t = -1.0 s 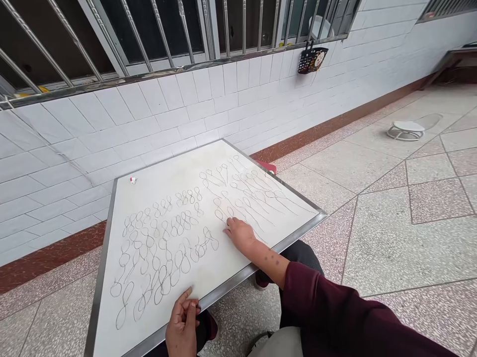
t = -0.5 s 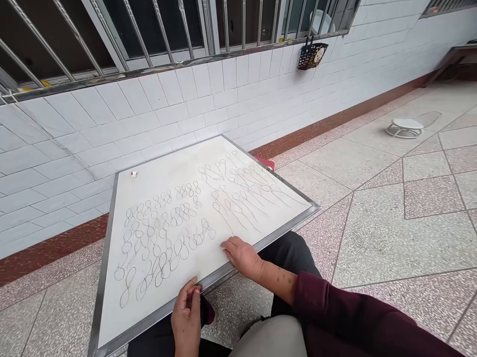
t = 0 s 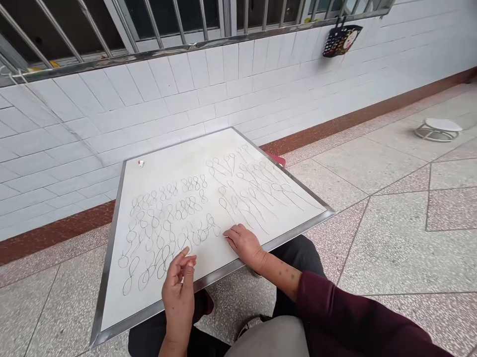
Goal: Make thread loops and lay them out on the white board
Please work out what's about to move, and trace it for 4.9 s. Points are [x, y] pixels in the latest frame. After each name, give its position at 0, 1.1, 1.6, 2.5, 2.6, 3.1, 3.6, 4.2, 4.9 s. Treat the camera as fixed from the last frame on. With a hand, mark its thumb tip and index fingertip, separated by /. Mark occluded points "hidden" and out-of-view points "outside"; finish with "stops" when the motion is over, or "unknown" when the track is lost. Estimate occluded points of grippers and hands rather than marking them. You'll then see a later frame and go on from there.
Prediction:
thin dark thread loop: [222, 235] [211, 248] [227, 250] [228, 292] [227, 294] [228, 295] [227, 296] [227, 296] [202, 302]
left hand: [192, 262]/[188, 251] [201, 262]/[198, 249] [217, 259]/[218, 245] [221, 298]/[216, 279] [220, 300]/[215, 282] [226, 306]/[210, 282] [223, 308]/[207, 282] [226, 306]/[207, 277] [192, 299]/[173, 282]
right hand: [228, 237]/[224, 237] [219, 246]/[218, 247] [235, 247]/[233, 248] [231, 293]/[234, 293] [231, 296]/[234, 295] [234, 301]/[236, 302] [233, 302]/[223, 289] [231, 303]/[225, 290] [226, 320]/[228, 323]

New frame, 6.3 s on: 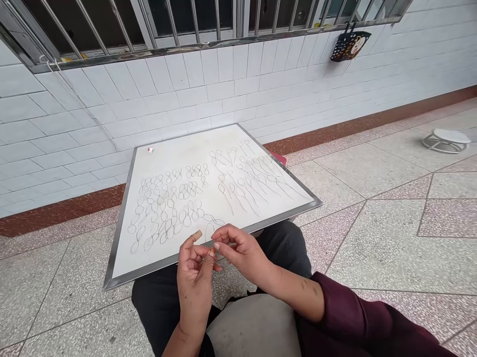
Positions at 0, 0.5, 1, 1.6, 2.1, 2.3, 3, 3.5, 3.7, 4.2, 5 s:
right hand: [214, 247]/[215, 240] [211, 251]/[216, 245] [215, 253]/[216, 246] [223, 243]/[219, 241] [217, 251]/[215, 254] [218, 251]/[215, 256] [220, 249]/[217, 259] [218, 249]/[218, 259] [219, 250]/[218, 259] [220, 249]/[219, 259] [218, 238]/[219, 246]

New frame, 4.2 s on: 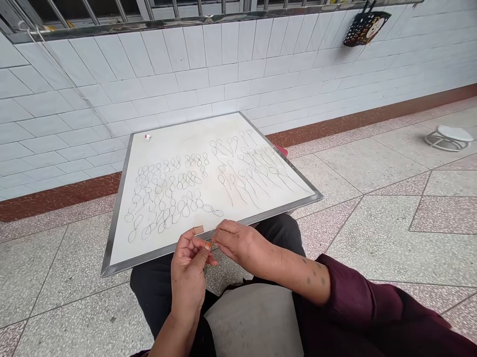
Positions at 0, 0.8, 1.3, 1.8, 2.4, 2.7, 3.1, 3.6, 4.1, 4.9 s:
thin dark thread loop: [209, 243] [212, 243] [212, 243] [213, 243] [217, 242] [216, 241] [215, 241] [216, 241] [217, 239] [219, 237]
left hand: [209, 242]/[202, 232] [209, 243]/[199, 230] [209, 243]/[197, 229] [213, 246]/[206, 230] [219, 247]/[211, 231] [215, 244]/[207, 230] [216, 244]/[205, 228] [218, 246]/[208, 228] [220, 246]/[210, 226] [224, 245]/[214, 228]
right hand: [219, 241]/[218, 250] [218, 230]/[218, 238] [216, 234]/[214, 231] [217, 233]/[207, 231] [221, 230]/[209, 234] [222, 240]/[208, 233] [221, 241]/[213, 234] [220, 234]/[214, 232] [221, 233]/[214, 233] [225, 233]/[216, 232]

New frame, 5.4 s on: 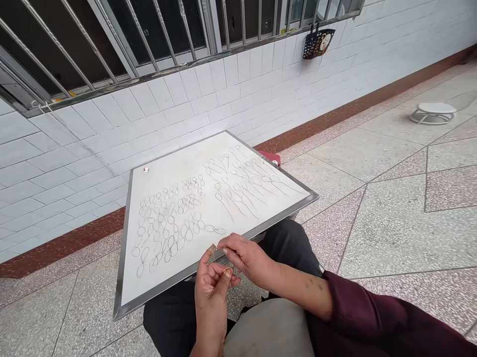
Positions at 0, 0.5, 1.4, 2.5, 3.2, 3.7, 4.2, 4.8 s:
thin dark thread loop: [222, 258] [222, 261] [216, 264] [195, 263] [210, 260] [212, 261] [214, 263] [194, 263]
left hand: [228, 266]/[215, 247] [229, 268]/[217, 251] [228, 267]/[216, 254] [201, 269]/[181, 256] [217, 269]/[197, 252] [219, 271]/[200, 250] [224, 272]/[210, 253] [197, 265]/[181, 257]
right hand: [228, 252]/[218, 251] [225, 252]/[214, 252] [216, 256]/[204, 262] [216, 290]/[217, 296] [214, 259]/[220, 266] [216, 261]/[221, 265] [215, 254]/[219, 260] [208, 282]/[211, 287]

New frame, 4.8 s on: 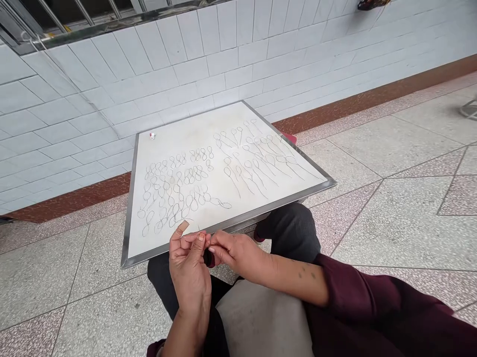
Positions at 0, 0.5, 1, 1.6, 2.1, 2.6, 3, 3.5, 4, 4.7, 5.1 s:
thin dark thread loop: [198, 230] [196, 232] [203, 221] [217, 214] [224, 188] [223, 179] [223, 176] [224, 177] [225, 182] stops
left hand: [202, 233]/[185, 223] [199, 231]/[183, 222] [203, 221]/[190, 215] [216, 210]/[204, 203] [211, 230]/[204, 225] [204, 232]/[201, 228] [203, 234]/[199, 230] unknown
right hand: [210, 249]/[213, 254] [210, 251]/[205, 254] [218, 241]/[213, 240] [226, 225]/[223, 225] [227, 196]/[226, 196] [226, 192]/[227, 191] [229, 192]/[228, 191] [227, 193]/[230, 189] [235, 208]/[236, 207] [228, 206]/[228, 206] [234, 208]/[234, 211]

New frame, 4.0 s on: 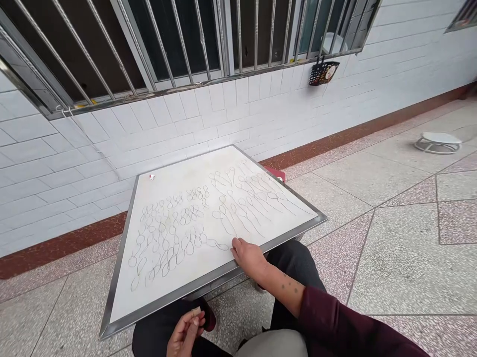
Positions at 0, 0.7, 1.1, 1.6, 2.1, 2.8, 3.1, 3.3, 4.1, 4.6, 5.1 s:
thin dark thread loop: [218, 245] [218, 246] [225, 247] [216, 256] [215, 270] [218, 275] [218, 274] [216, 275] [215, 273] [215, 273] [226, 279]
left hand: [197, 318]/[199, 312] [208, 314]/[209, 307] [201, 319]/[202, 311] [209, 272]/[199, 258] [219, 276]/[211, 267] [221, 286]/[217, 269] [219, 285]/[214, 268] [219, 281]/[215, 270] [218, 280]/[214, 267] [218, 281]/[215, 269] [226, 283]/[221, 270]
right hand: [234, 250]/[234, 249] [227, 247]/[226, 248] [233, 250]/[233, 254] [229, 265]/[229, 268] [229, 280]/[230, 284] [232, 287]/[231, 292] [232, 288]/[233, 290] [231, 287]/[233, 293] [229, 283]/[230, 287] [230, 281]/[229, 288] [229, 280]/[233, 284]

